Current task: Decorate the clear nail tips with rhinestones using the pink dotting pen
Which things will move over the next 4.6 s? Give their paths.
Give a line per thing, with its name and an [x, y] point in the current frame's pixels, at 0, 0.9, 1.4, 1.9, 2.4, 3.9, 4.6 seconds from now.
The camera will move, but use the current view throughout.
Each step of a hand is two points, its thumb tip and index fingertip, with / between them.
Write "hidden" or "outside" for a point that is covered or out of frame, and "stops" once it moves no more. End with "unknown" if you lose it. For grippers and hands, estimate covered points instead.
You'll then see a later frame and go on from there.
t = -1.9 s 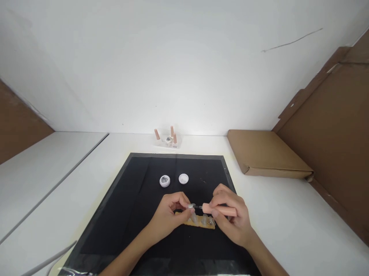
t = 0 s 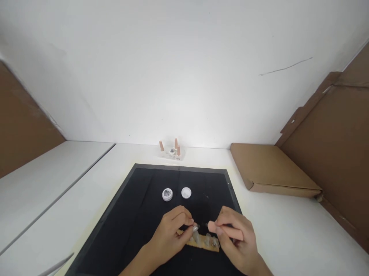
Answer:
pink dotting pen: [223, 230] [223, 243] [216, 243] [216, 240] [214, 219] [212, 234] [218, 235]
clear nail tip on a metal stand: [195, 227] [195, 230] [196, 232] [196, 232] [188, 209] [192, 224] [192, 224]
left hand: [191, 222]/[191, 230] [192, 223]/[191, 233] [192, 225]/[192, 233] [192, 225]/[190, 236] [184, 207]/[186, 210] [188, 219]/[191, 226] [188, 219]/[190, 227]
right hand: [218, 225]/[217, 234] [214, 233]/[220, 248] [211, 237]/[212, 249] [211, 231]/[212, 244] [207, 221]/[209, 219] [208, 226]/[206, 235] [212, 228]/[207, 238]

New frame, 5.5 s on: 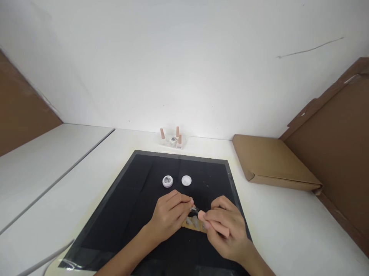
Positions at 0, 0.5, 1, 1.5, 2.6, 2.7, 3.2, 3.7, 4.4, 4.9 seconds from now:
pink dotting pen: [212, 223] [222, 222] [221, 216] [226, 209] [225, 214] [224, 214] [223, 214] [224, 212] [234, 204] [228, 198]
clear nail tip on a metal stand: [194, 208] [194, 209] [194, 209] [185, 199] [178, 219] [178, 218] [179, 219] [178, 221] [181, 195] [181, 195]
clear nail tip on a metal stand: [189, 221] [189, 221] [189, 221] [189, 221] [189, 221] [189, 221] [189, 221] [187, 223] [188, 199] [188, 199]
wooden nail tip holder: [195, 225] [195, 225] [195, 225] [195, 225] [195, 225] [195, 225] [195, 225] [196, 229] [196, 204] [196, 204]
left hand: [190, 204]/[193, 210] [190, 204]/[192, 211] [191, 204]/[195, 211] [189, 203]/[186, 206] [180, 222]/[182, 224] [180, 221]/[181, 225] [181, 221]/[180, 227] [176, 229]/[179, 202] [176, 209]/[177, 195] [186, 214]/[186, 200]
right hand: [211, 219]/[207, 224] [216, 217]/[213, 225] [216, 210]/[215, 220] [221, 201]/[217, 206] [220, 207]/[217, 211] [219, 207]/[215, 210] [218, 206]/[213, 208] [219, 205]/[215, 208] [228, 198]/[225, 201] [223, 194]/[219, 195]

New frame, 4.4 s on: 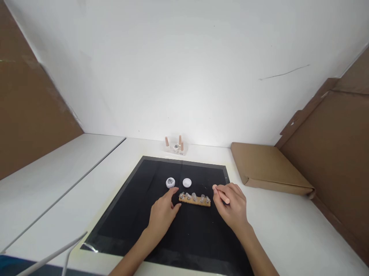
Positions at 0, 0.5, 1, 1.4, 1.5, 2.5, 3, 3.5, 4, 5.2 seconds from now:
pink dotting pen: [221, 194] [218, 191] [217, 187] [216, 196] [217, 198] [216, 200] [218, 198] [196, 173] [174, 168] [207, 157]
clear nail tip on a metal stand: [187, 195] [187, 195] [188, 195] [188, 196] [189, 196] [188, 196] [180, 166] [169, 167] [171, 171] [194, 211]
small white jar with foil rim: [170, 182] [170, 182] [170, 182] [170, 182] [170, 182] [170, 182] [170, 182] [170, 182] hidden [193, 173]
left hand: [177, 204]/[179, 192] [186, 208]/[186, 198] [187, 203]/[187, 198] [188, 201]/[188, 197] [187, 201]/[187, 198] [186, 200]/[188, 202] [181, 169]/[183, 172] [169, 169]/[170, 169] [173, 174]/[174, 176] [187, 216]/[191, 210]
right hand: [217, 189]/[214, 191] [214, 187]/[211, 189] [214, 199]/[211, 191] [211, 208]/[213, 204] [210, 206]/[213, 205] [210, 205]/[210, 205] [212, 204]/[212, 204] [191, 180]/[190, 177] [172, 180]/[170, 173] [193, 171]/[200, 165]

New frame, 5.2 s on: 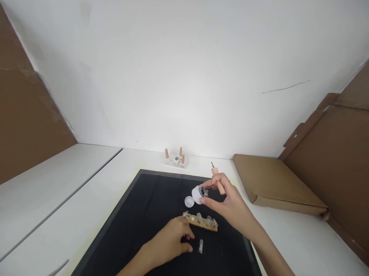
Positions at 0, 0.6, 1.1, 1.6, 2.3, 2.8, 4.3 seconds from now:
pink dotting pen: [218, 179] [223, 177] [246, 172] [263, 193] [255, 208] [239, 208] [239, 192]
small white jar with foil rim: [199, 194] [200, 193] [199, 179] [206, 192] [203, 188] [203, 190] [210, 195]
left hand: [194, 250]/[197, 242] [197, 182]/[206, 190] [196, 170]/[205, 178] [203, 183]/[212, 181] [200, 186]/[202, 179] [201, 196]/[203, 178] [203, 199]/[211, 180]
right hand: [202, 196]/[210, 189] [205, 195]/[212, 189] [229, 177]/[232, 174] [281, 194]/[245, 191] [244, 207]/[231, 195] [231, 207]/[220, 194] [239, 180]/[225, 191]

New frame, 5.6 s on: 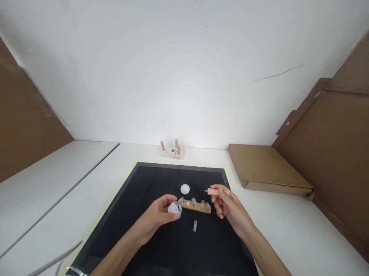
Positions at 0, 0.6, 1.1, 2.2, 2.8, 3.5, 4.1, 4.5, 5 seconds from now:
pink dotting pen: [216, 192] [205, 222] [202, 226] [243, 154] [227, 173] [228, 177] stops
clear nail tip on a metal stand: [195, 225] [195, 225] [193, 228] [194, 164] [199, 176] [197, 176] [198, 178] [199, 180] [198, 182]
small white jar with foil rim: [175, 209] [180, 222] [178, 218] stops
left hand: [180, 216]/[177, 202] [177, 229]/[180, 218] [171, 228]/[175, 216] [193, 164]/[192, 168] [196, 174]/[197, 180] [195, 173]/[195, 181] [196, 176]/[195, 181] stops
right hand: [218, 186]/[210, 188] [203, 234]/[197, 229] [201, 230]/[195, 232] [228, 158]/[232, 152] [227, 176]/[211, 169] [223, 179]/[208, 177] [223, 182]/[210, 183] [221, 183]/[208, 183] [222, 182]/[207, 179]

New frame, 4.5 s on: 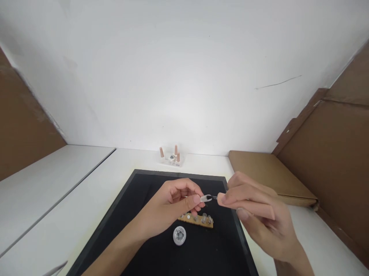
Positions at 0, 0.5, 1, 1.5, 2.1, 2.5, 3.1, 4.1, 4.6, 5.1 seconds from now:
pink dotting pen: [243, 205] [243, 205] [235, 184] [229, 186] [232, 194] [236, 201] [240, 197] [241, 203] [247, 203] [235, 206]
left hand: [203, 196]/[203, 202] [201, 198]/[202, 203] [195, 193]/[197, 197] [196, 194]/[199, 198] [198, 196]/[200, 202] [198, 196]/[200, 202] [197, 196]/[198, 201] [195, 194]/[196, 200] [192, 192]/[194, 196] [195, 195]/[201, 199]
right hand: [234, 208]/[220, 209] [236, 208]/[219, 205] [230, 184]/[225, 196] [221, 184]/[219, 195] [221, 198]/[222, 208] [224, 202]/[225, 211] [227, 199]/[219, 196] [233, 207]/[222, 207] [234, 213]/[232, 216] [221, 212]/[219, 216]

